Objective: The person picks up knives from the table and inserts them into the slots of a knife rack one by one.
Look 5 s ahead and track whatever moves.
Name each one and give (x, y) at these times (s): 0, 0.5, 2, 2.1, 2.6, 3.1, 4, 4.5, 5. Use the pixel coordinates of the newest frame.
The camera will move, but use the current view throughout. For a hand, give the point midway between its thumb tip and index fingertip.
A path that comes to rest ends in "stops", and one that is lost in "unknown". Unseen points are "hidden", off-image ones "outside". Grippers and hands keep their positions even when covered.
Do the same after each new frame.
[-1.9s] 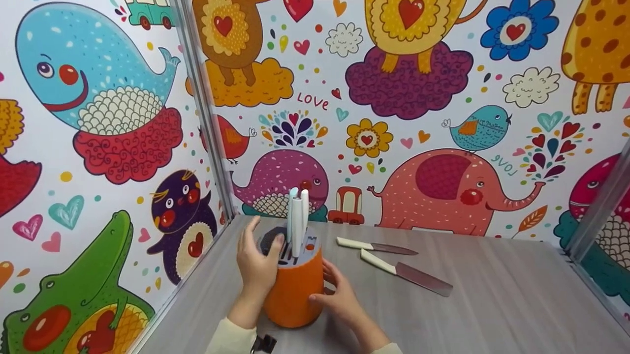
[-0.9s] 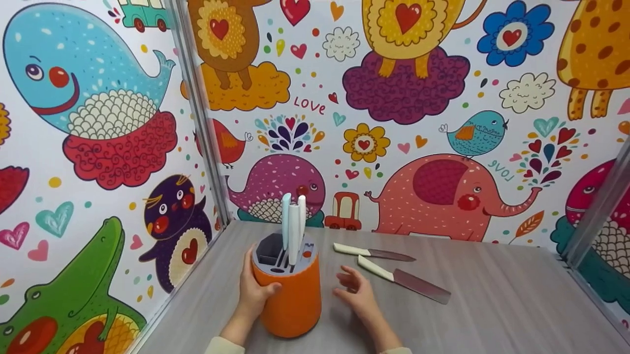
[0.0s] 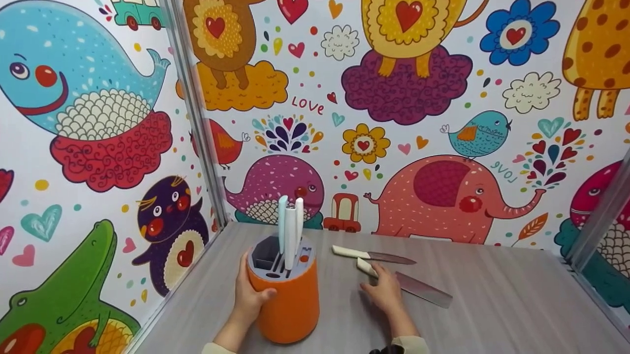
cleaver with cream handle: (402, 281) (403, 288) (381, 271) (383, 273) (350, 279) (318, 295) (300, 309) (288, 305) (273, 309)
left hand: (265, 265) (267, 265) (267, 265) (266, 264) (238, 255) (249, 272) (302, 278) (295, 274) (270, 269)
right hand: (366, 278) (378, 285) (377, 258) (377, 256) (347, 259) (316, 275) (295, 289) (313, 276) (309, 278)

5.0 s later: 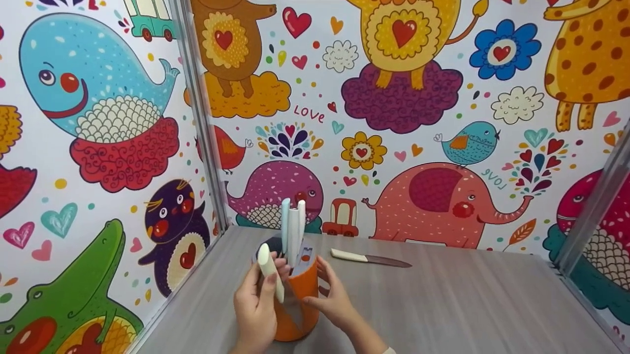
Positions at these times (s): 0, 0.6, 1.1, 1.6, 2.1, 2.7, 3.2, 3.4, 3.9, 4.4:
cleaver with cream handle: (281, 296) (269, 270) (260, 246) (265, 243) (265, 243) (270, 244) (272, 244) (273, 243) (274, 249) (276, 248)
left hand: (275, 264) (252, 244) (247, 230) (265, 231) (263, 230) (270, 229) (274, 227) (274, 227) (276, 233) (278, 231)

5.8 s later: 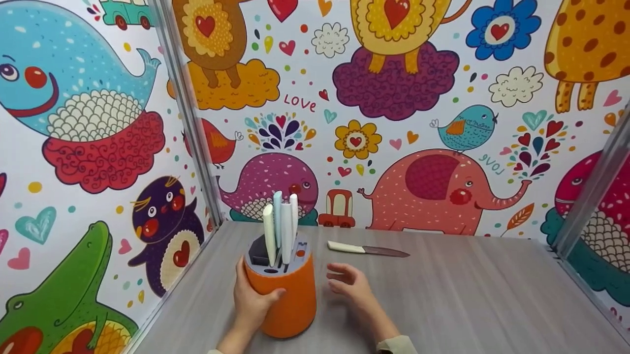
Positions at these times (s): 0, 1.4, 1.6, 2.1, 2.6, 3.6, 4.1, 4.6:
pointed knife with cream handle: (367, 250) (367, 256) (369, 263) (362, 282) (356, 302) (366, 282) (361, 276) (334, 283)
left hand: (265, 271) (265, 268) (264, 269) (264, 269) (264, 269) (264, 268) (263, 267) (245, 262)
right hand: (328, 277) (351, 263) (351, 269) (349, 287) (340, 303) (354, 281) (355, 267) (329, 274)

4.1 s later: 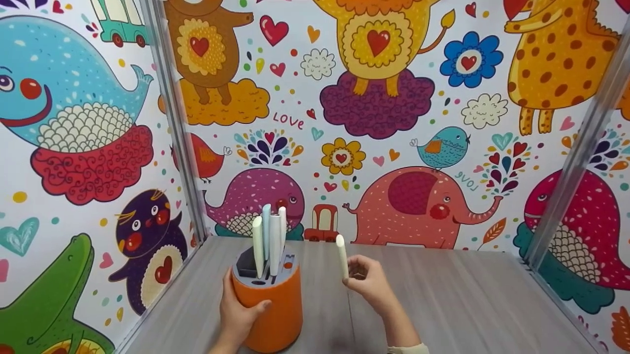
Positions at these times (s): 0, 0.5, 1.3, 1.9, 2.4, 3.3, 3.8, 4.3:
pointed knife with cream handle: (348, 286) (321, 293) (290, 317) (279, 308) (267, 306) (229, 273) (244, 268) (255, 266)
left hand: (250, 280) (232, 275) (281, 290) (277, 288) (262, 281) (215, 259) (233, 256) (249, 254)
right hand: (341, 278) (317, 285) (280, 311) (301, 288) (295, 285) (290, 289) stops

